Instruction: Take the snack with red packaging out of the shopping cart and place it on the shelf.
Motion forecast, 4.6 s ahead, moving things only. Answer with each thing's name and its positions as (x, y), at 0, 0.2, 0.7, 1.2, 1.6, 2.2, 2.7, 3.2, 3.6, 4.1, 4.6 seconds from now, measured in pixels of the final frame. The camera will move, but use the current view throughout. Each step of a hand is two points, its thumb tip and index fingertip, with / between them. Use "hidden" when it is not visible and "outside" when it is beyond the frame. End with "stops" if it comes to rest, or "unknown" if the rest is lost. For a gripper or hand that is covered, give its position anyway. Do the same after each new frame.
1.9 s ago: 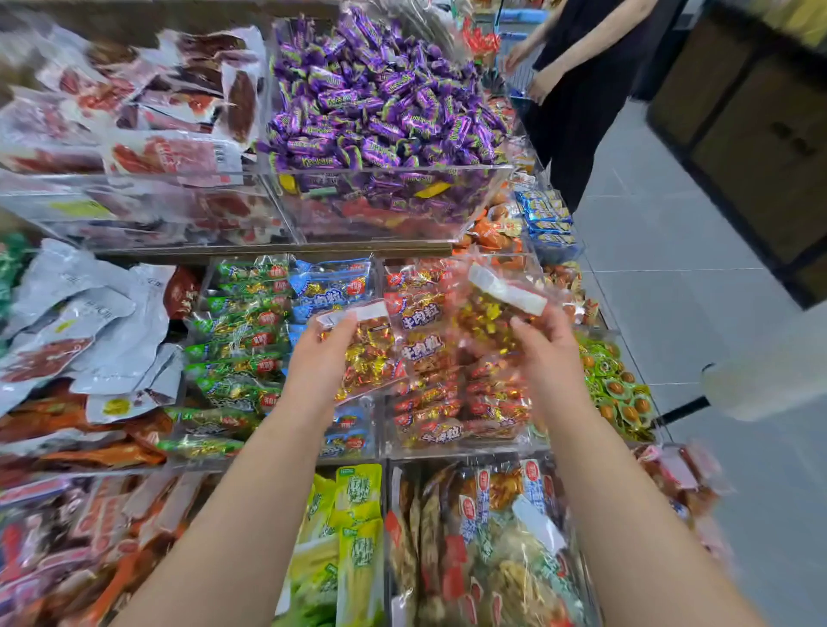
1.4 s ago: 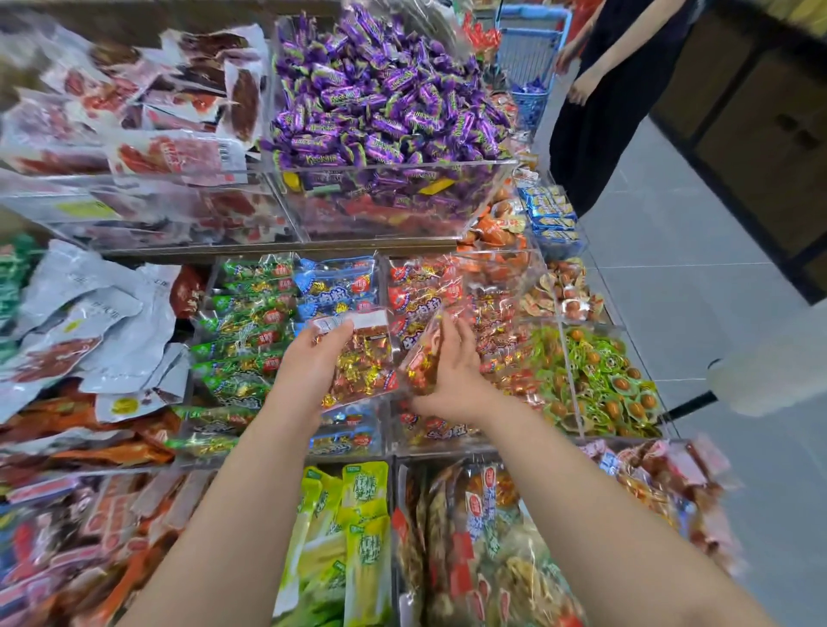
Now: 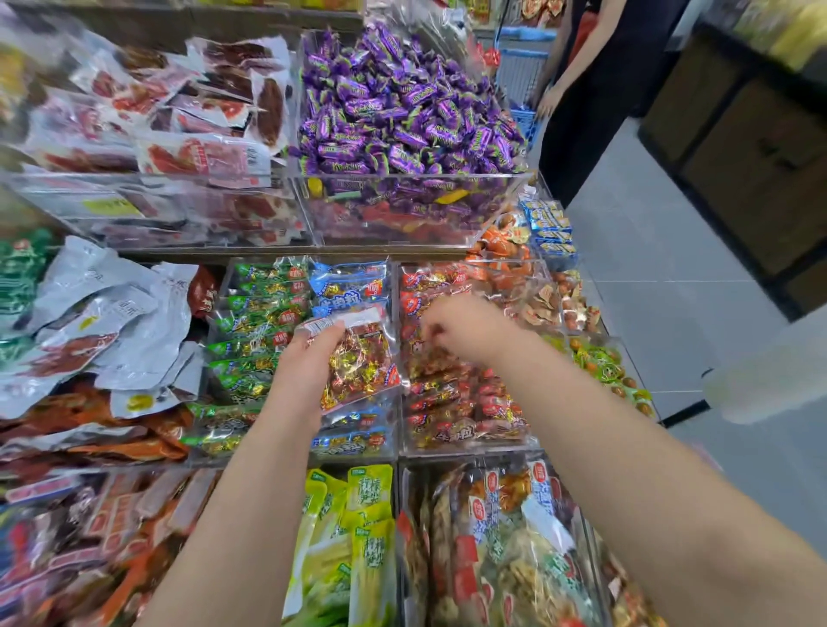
red beef snack packet: (355, 358) (349, 363) (361, 360) (360, 353) (392, 352) (461, 351) (457, 364) (441, 361) (441, 378) stops
left hand: (342, 320)/(299, 327) (336, 321)/(297, 326) (351, 319)/(316, 324) (349, 310)/(313, 316) (371, 322)/(375, 326) (422, 304)/(412, 313) (461, 386)/(447, 303) (439, 383)/(457, 290) (449, 384)/(463, 289) (538, 453)/(542, 466) outside
right hand: (444, 330)/(427, 339) (422, 354)/(404, 336) (451, 353)/(453, 328) (428, 348)/(420, 321) (445, 347)/(456, 295) (482, 357)/(485, 344) (457, 339)/(489, 301) (438, 354)/(477, 305) (492, 342)/(493, 326) (583, 458)/(579, 445) outside

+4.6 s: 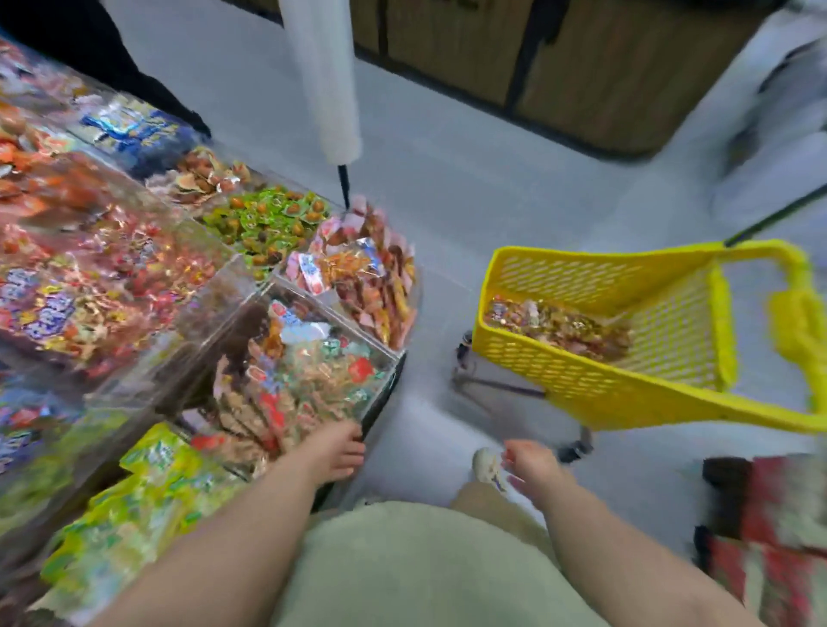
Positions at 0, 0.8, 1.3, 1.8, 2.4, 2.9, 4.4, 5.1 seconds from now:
red beef snack packet: (508, 314) (508, 314) (508, 314) (508, 314) (518, 318) (546, 318) (535, 317) (531, 311)
red beef snack packet: hidden (543, 318) (543, 318) (543, 318) (543, 318) (543, 318) (518, 339) (513, 333)
red beef snack packet: hidden (585, 328) (585, 328) (585, 328) (585, 328) (585, 328) (587, 327) (573, 341)
left hand: (360, 430)/(366, 440) (512, 336)/(511, 341) (503, 256)/(507, 258) (485, 281)/(483, 291) (490, 277)/(487, 283) (545, 304)/(537, 309) (538, 305)/(520, 307) (534, 300)/(514, 298)
right hand: (509, 456)/(508, 454) (654, 351)/(654, 350) (612, 312)/(607, 324) (531, 319)/(532, 313) (520, 311)/(528, 321) (554, 312)/(546, 322) (581, 316)/(605, 322) (571, 327)/(597, 326)

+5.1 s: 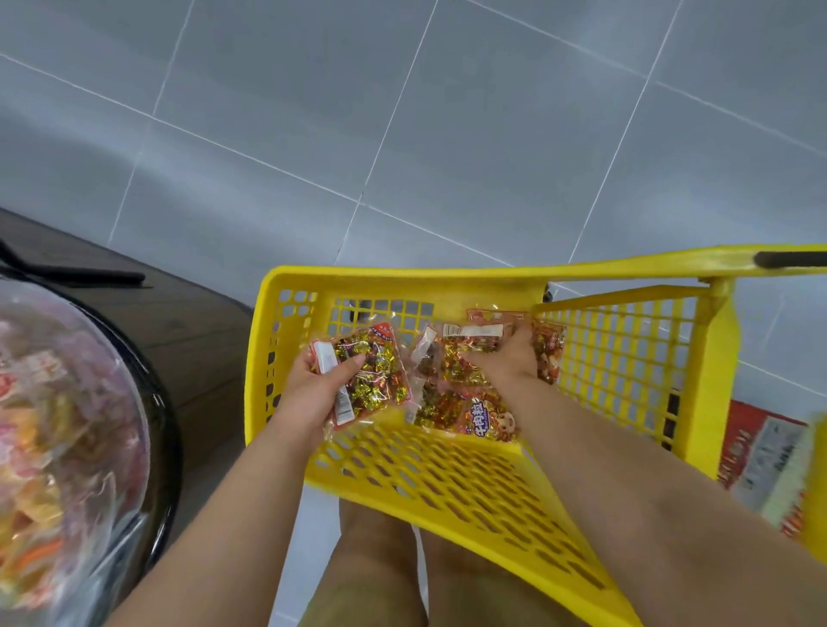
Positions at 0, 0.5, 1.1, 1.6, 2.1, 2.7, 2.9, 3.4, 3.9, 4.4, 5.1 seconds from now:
red beef snack packet: (362, 378) (302, 456) outside hidden hidden outside outside outside outside hidden hidden
red beef snack packet: (364, 371) (323, 413) outside outside hidden outside outside outside outside outside hidden
red beef snack packet: (470, 354) (440, 377) outside outside outside outside outside outside outside outside hidden
left hand: (364, 357)/(338, 342) (304, 432)/(282, 396) outside unknown
right hand: (457, 351)/(509, 325) (418, 396)/(461, 351) outside unknown

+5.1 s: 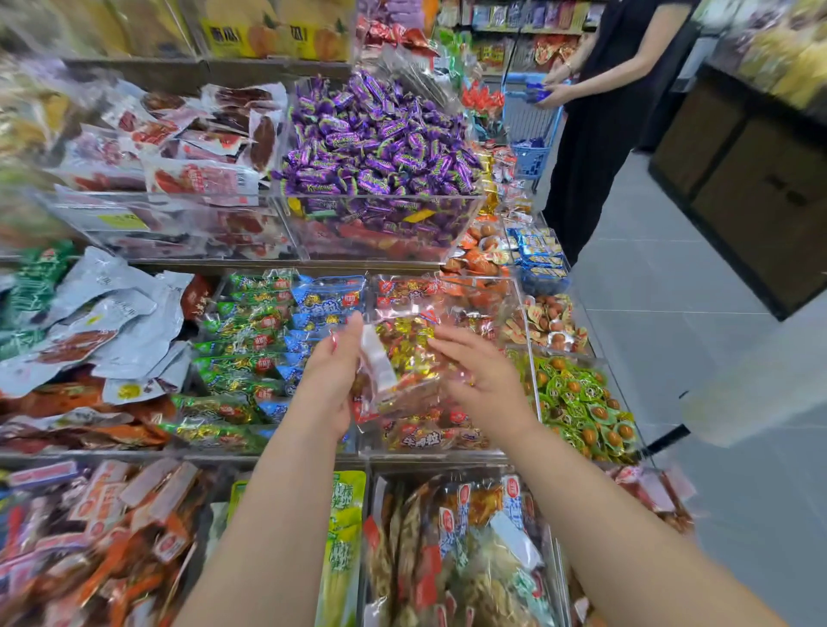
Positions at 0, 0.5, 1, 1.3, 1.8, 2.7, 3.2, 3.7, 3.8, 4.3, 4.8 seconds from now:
red beef snack packet: (401, 359) (380, 371) (314, 350) (325, 352) (361, 355) (508, 312) (475, 306) (468, 314) (473, 306) (463, 300) (465, 298)
red beef snack packet: (406, 352) (444, 336) (432, 370) (407, 388) (409, 407) stops
left hand: (361, 311)/(368, 328) (374, 333)/(363, 335) (295, 319)/(287, 318) (312, 325)/(305, 322) (336, 323)/(336, 323) (439, 407)/(443, 306) (438, 404)/(438, 304) (438, 404)/(442, 304) (438, 404)/(438, 302) stops
right hand: (435, 372)/(425, 333) (460, 360)/(465, 363) (436, 369)/(429, 361) (395, 390)/(396, 372) (414, 372)/(421, 341) (511, 324)/(550, 315) (460, 322)/(495, 326) (459, 343)/(472, 295) (477, 318)/(475, 289) (471, 302)/(482, 257) (462, 315)/(476, 263)

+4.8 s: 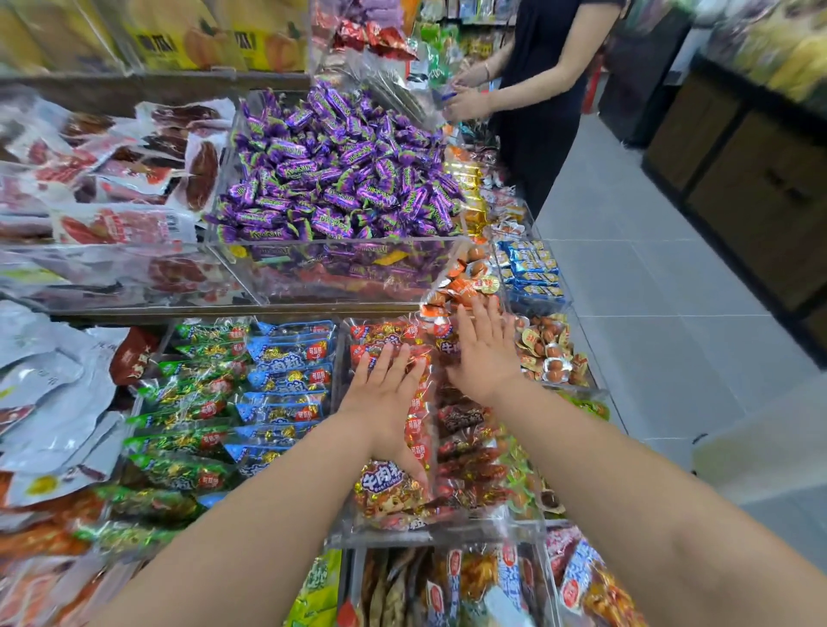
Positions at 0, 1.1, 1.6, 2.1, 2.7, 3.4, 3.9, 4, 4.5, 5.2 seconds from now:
left hand: (427, 479)/(419, 352) outside outside outside outside outside outside outside outside outside
right hand: (446, 362)/(461, 302) outside outside outside outside outside outside outside outside outside

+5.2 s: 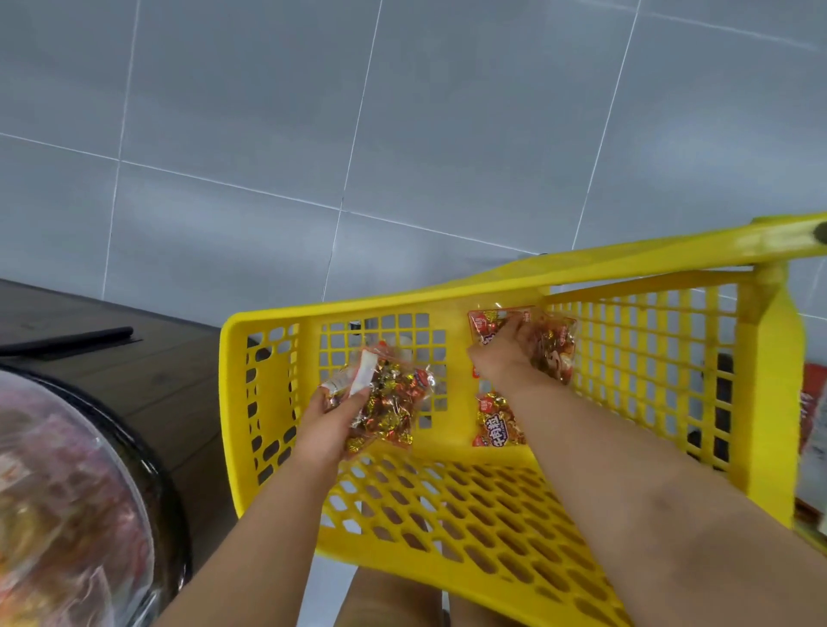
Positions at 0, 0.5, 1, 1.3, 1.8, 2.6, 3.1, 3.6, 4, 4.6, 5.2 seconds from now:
red beef snack packet: (366, 403) (336, 423) (337, 430) (299, 464) outside outside outside outside outside hidden hidden
red beef snack packet: (388, 394) (359, 403) (359, 410) (331, 443) outside outside outside outside outside hidden hidden
red beef snack packet: (501, 334) (469, 344) (476, 358) (442, 387) (165, 538) outside outside outside outside hidden hidden
red beef snack packet: (557, 346) (546, 335) (530, 327) (530, 327) (530, 327) hidden hidden hidden hidden hidden hidden
left hand: (366, 389)/(329, 381) (332, 406)/(302, 404) (329, 417)/(306, 407) (294, 454)/(281, 435) outside unknown
right hand: (474, 347)/(519, 317) (445, 365)/(499, 315) (457, 393)/(503, 329) (435, 389)/(476, 356) (129, 596)/(169, 517) unknown

